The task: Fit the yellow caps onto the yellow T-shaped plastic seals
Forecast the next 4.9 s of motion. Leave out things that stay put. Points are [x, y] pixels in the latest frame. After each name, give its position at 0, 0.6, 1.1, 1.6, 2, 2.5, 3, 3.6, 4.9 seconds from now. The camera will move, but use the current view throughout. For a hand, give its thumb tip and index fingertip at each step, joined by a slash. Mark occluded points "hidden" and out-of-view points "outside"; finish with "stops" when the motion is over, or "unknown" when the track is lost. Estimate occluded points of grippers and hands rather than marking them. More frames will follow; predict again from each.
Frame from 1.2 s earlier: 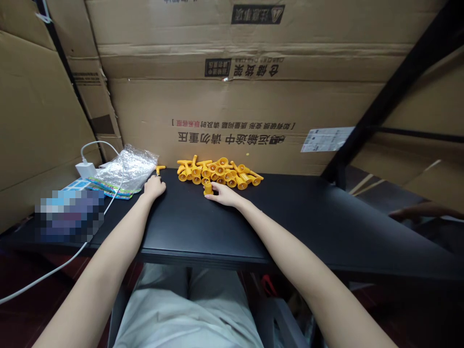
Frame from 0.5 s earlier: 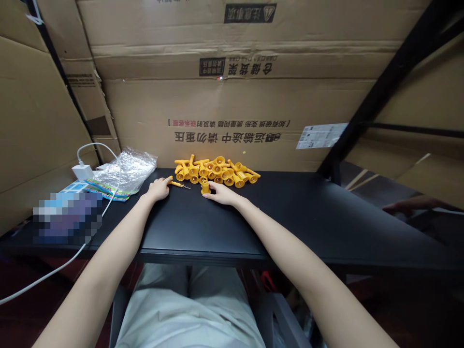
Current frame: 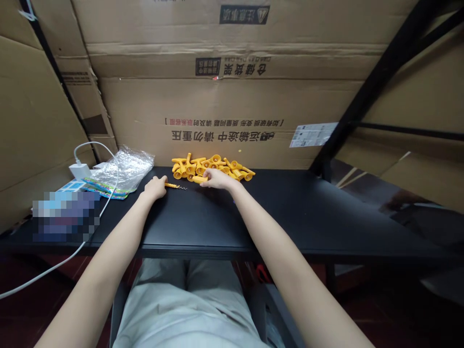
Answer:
yellow T-shaped plastic seal: [170, 186] [172, 179] [180, 177] stops
left hand: [162, 187]/[166, 183] [164, 183]/[168, 177] [173, 178]/[176, 173] [178, 182]/[179, 176] [176, 182]/[178, 176] [177, 182]/[179, 176] [183, 186]/[178, 179] stops
right hand: [200, 186]/[202, 179] [198, 182]/[198, 175] [202, 180]/[200, 172] [201, 182]/[201, 173] [202, 168]/[205, 182] [203, 166]/[203, 182] [198, 178]/[199, 182] [199, 172]/[202, 185] [199, 170]/[204, 182]

